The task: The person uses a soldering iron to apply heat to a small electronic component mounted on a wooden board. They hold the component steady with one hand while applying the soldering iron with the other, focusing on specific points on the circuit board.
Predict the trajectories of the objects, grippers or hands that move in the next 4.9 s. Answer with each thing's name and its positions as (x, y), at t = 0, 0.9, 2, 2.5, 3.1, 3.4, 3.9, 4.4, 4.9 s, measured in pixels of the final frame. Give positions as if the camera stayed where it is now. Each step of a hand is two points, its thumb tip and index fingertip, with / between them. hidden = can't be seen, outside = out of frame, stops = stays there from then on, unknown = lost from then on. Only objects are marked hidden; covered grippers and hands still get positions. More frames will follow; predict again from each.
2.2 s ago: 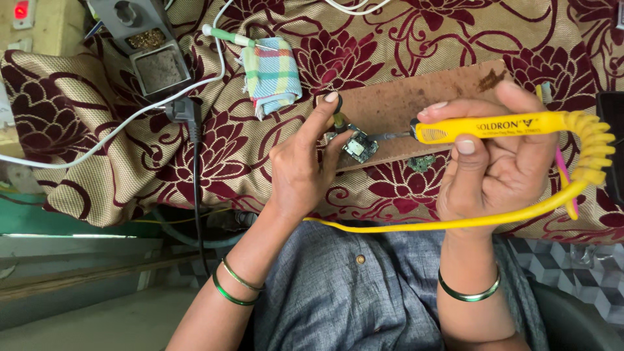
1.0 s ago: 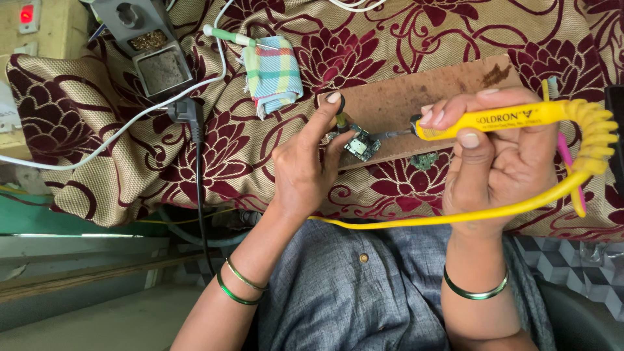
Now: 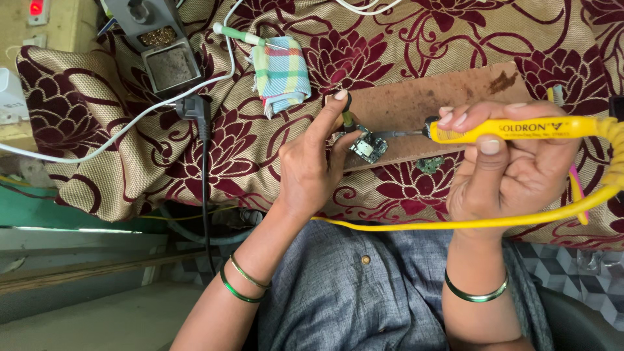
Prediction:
yellow soldering iron: (505, 129) (507, 128) (502, 128) (501, 129) (525, 125) (522, 124) (515, 125) (523, 126) (517, 127)
black and olive screwdriver: (347, 114) (351, 116) (343, 121) (346, 118) (357, 123) stops
left hand: (359, 135)/(336, 94) (360, 136)/(344, 97) (354, 131)/(328, 107) (356, 134)/(332, 105) (365, 136)/(349, 110) stops
right hand: (486, 125)/(509, 123) (489, 123)/(512, 122) (483, 125)/(504, 117) (482, 127)/(504, 116) (513, 119)/(534, 114) (508, 119)/(529, 114) (498, 119)/(518, 114) (507, 124)/(526, 118) (504, 123)/(522, 114)

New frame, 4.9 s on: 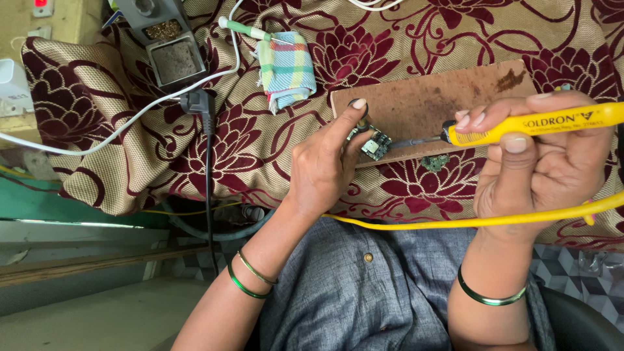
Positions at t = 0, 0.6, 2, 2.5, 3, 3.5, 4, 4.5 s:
yellow soldering iron: (528, 125) (530, 131) (518, 134) (518, 132) (520, 132) (517, 133) (507, 149) (545, 146)
black and olive screwdriver: (362, 119) (363, 119) (353, 110) (362, 115) (357, 114) (361, 116) (356, 115) (353, 114)
left hand: (371, 134)/(355, 104) (371, 134)/(355, 104) (363, 127)/(337, 88) (368, 135)/(351, 97) (365, 132)/(350, 94) (368, 133)/(356, 92) (363, 131)/(348, 97) (361, 128)/(345, 96)
right hand: (515, 120)/(534, 112) (515, 126)/(531, 122) (502, 132)/(519, 125) (502, 129)/(518, 125) (504, 129)/(522, 118) (498, 132)/(518, 122) (487, 145)/(509, 135) (515, 141)/(539, 136)

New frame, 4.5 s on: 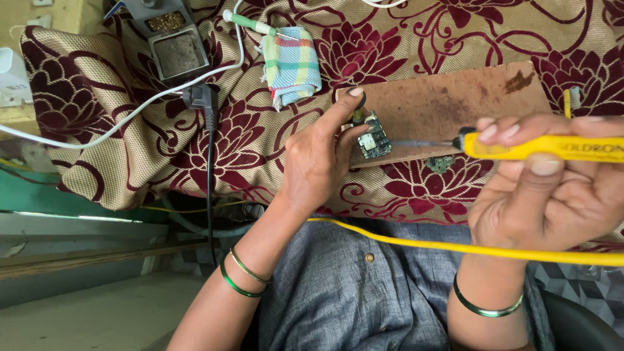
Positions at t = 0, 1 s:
yellow soldering iron: (556, 148) (528, 128)
right hand: (524, 143)/(549, 138) (509, 125)/(534, 120)

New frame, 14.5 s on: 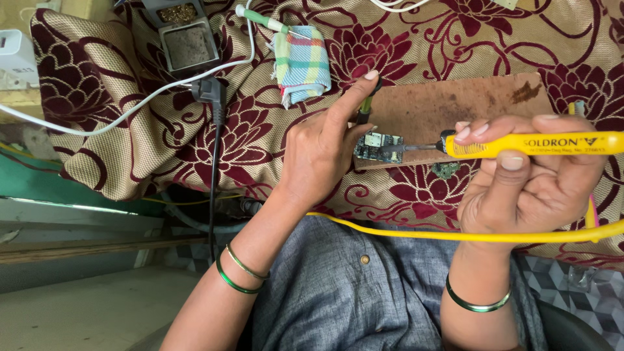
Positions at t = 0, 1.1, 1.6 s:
right hand: (512, 141)/(540, 132) (515, 147)/(542, 136) (504, 148)/(529, 139)

